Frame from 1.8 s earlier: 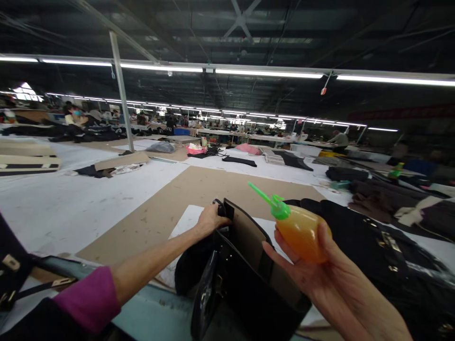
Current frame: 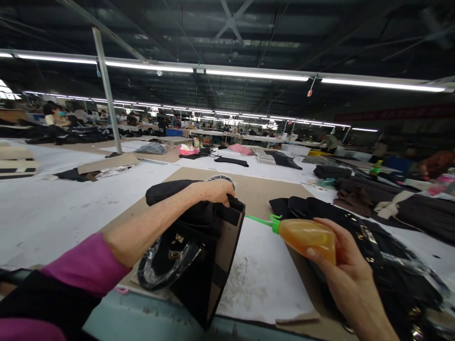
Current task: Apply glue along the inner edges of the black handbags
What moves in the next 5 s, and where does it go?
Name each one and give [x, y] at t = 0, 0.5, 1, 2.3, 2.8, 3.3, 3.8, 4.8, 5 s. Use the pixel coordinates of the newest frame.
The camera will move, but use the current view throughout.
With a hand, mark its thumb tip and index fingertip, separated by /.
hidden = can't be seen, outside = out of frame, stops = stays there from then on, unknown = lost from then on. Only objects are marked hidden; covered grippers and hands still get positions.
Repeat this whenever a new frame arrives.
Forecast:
amber glue bottle with green nozzle: [306, 239] [298, 228] [294, 240] [295, 256] [281, 279] [267, 298] [269, 289] [255, 273] [253, 280]
black handbag with wrapped handles: [199, 248] [199, 252] [202, 254] [203, 257] [203, 255] [201, 256] [189, 233] [172, 254] [169, 256]
left hand: [226, 206]/[228, 207] [227, 209]/[229, 210] [229, 213]/[231, 213] [231, 217]/[231, 218] [231, 219]/[232, 219] [230, 223]/[231, 224] [215, 205]/[215, 209] [195, 250]/[207, 241] [193, 254]/[203, 245]
right hand: [306, 244]/[316, 222] [299, 235]/[309, 213] [294, 246]/[301, 226] [296, 266]/[305, 245] [280, 288]/[287, 265] [267, 305]/[273, 282] [273, 287]/[274, 273] [253, 276]/[259, 261] [251, 282]/[257, 266]

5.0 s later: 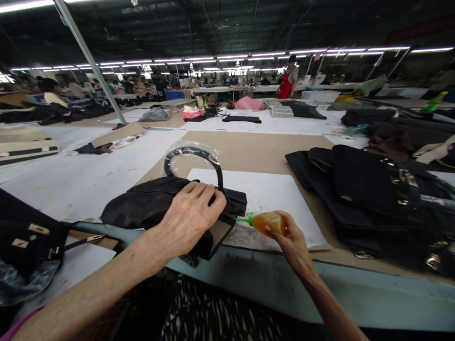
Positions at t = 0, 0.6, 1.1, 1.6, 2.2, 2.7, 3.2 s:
amber glue bottle with green nozzle: [269, 224] [268, 229] [268, 239] [264, 253] [266, 262] [265, 266] [267, 244]
black handbag with wrapped handles: [185, 208] [184, 213] [186, 217] [184, 221] [184, 221] [184, 221] [183, 216]
left hand: [208, 205]/[217, 198] [203, 216]/[215, 208] [206, 217]/[216, 209] [206, 218]/[214, 211] [205, 220]/[214, 212] [206, 220]/[215, 211] [206, 212]/[214, 205]
right hand: [267, 225]/[273, 213] [270, 227]/[272, 220] [270, 236]/[269, 229] [268, 248]/[264, 239] [270, 259]/[264, 248] [268, 262]/[262, 252] [265, 250]/[272, 232]

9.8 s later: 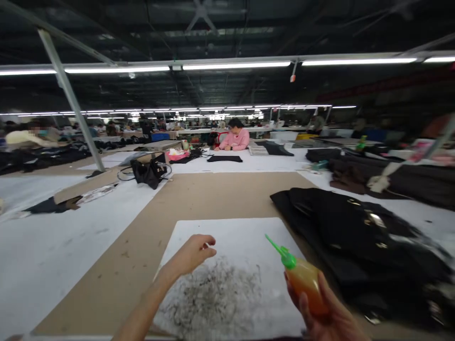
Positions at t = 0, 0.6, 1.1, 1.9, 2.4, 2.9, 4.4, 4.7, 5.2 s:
amber glue bottle with green nozzle: [306, 284] outside outside outside outside [410, 224] [273, 228] [300, 233] [329, 227]
black handbag with wrapped handles: [352, 223] [352, 223] [359, 226] [334, 219] [296, 243] [296, 248] [244, 255] [260, 254] [272, 252]
left hand: [214, 252]/[215, 248] [328, 241]/[320, 238] [337, 227]/[327, 227] [307, 214]/[307, 213] [271, 253]/[265, 239] [268, 270]/[261, 256] [263, 306]/[249, 281] [279, 304]/[260, 276] [248, 224]/[262, 202]
right hand: [307, 281]/[296, 269] outside unknown

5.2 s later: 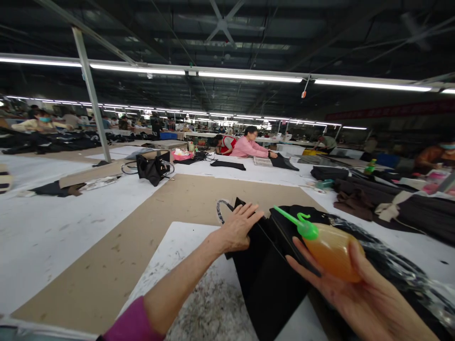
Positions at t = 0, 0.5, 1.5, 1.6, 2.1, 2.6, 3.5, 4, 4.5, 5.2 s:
amber glue bottle with green nozzle: [333, 252] [339, 247] [310, 244] [310, 246] [311, 249] [314, 249] [308, 248] [306, 247] [307, 250] [332, 278]
black handbag with wrapped handles: [267, 270] [262, 279] [242, 295] [242, 294] [238, 297] [225, 291] [228, 286] [227, 279] [226, 275] [233, 299]
left hand: [245, 236]/[262, 214] [230, 252]/[233, 249] [264, 284]/[249, 289] [264, 286]/[251, 292] [240, 317]/[247, 320] unknown
right hand: [349, 238]/[326, 229] [349, 234]/[336, 226] [325, 234]/[311, 227] [326, 234]/[309, 227] [326, 235]/[308, 228] [325, 234]/[311, 227] [319, 235]/[305, 224] [318, 235]/[305, 228] [316, 232]/[297, 228] [354, 263]/[326, 252]

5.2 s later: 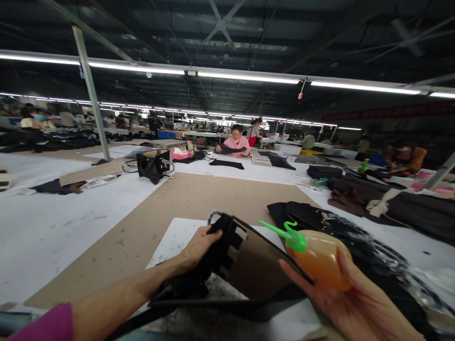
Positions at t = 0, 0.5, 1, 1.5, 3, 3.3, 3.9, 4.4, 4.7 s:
amber glue bottle with green nozzle: [320, 258] [334, 283] [341, 254] [333, 230] [345, 257] [353, 283] [361, 331] [339, 313] [301, 275]
black handbag with wrapped handles: [235, 279] [227, 273] [214, 273] [221, 271] [230, 286] [231, 288] [231, 284] [226, 270] [206, 248]
left hand: [227, 231]/[228, 236] [227, 220]/[224, 225] [232, 220]/[229, 221] [243, 223]/[245, 224] [253, 231]/[254, 232] [254, 232]/[256, 234] [256, 233]/[258, 235] [249, 222]/[250, 224] [232, 212]/[231, 215]
right hand: [338, 244]/[316, 237] [352, 263]/[318, 258] [343, 251]/[339, 231] [335, 234]/[337, 210] [348, 264]/[345, 237] [358, 291]/[351, 260] outside/[351, 302] [344, 315]/[331, 286] [306, 273]/[302, 260]

